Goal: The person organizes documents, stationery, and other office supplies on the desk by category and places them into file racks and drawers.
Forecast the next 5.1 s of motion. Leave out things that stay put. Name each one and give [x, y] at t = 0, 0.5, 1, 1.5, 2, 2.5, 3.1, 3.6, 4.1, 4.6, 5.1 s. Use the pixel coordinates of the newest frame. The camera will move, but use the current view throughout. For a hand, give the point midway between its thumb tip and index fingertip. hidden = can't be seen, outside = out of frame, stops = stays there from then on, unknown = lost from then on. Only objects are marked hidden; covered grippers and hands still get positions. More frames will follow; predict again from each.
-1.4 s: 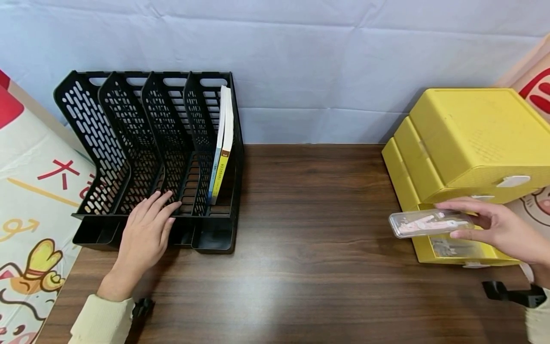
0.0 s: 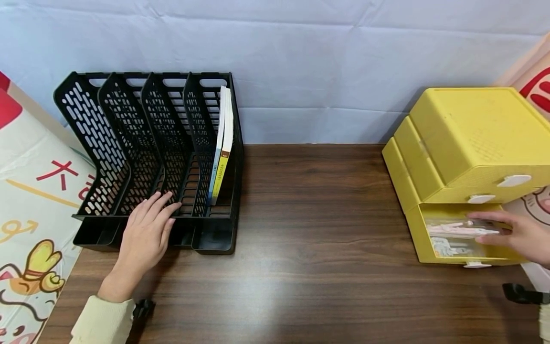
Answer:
clear plastic compass case: [462, 229] [452, 227] [449, 227] [449, 228] [451, 228] [445, 229] stops
right hand: [473, 226] [461, 226] [455, 224] [455, 225] [459, 222] [483, 216] [505, 252] [492, 275] [482, 265] stops

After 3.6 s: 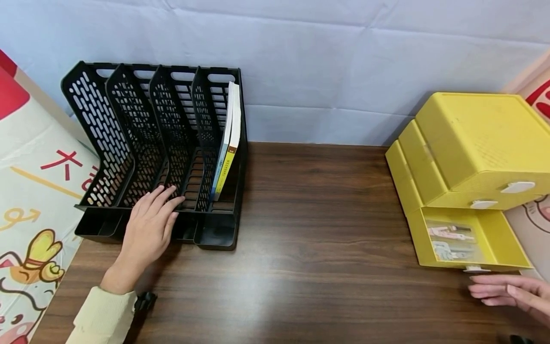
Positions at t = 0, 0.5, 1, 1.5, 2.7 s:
right hand: [492, 279] [482, 270] stops

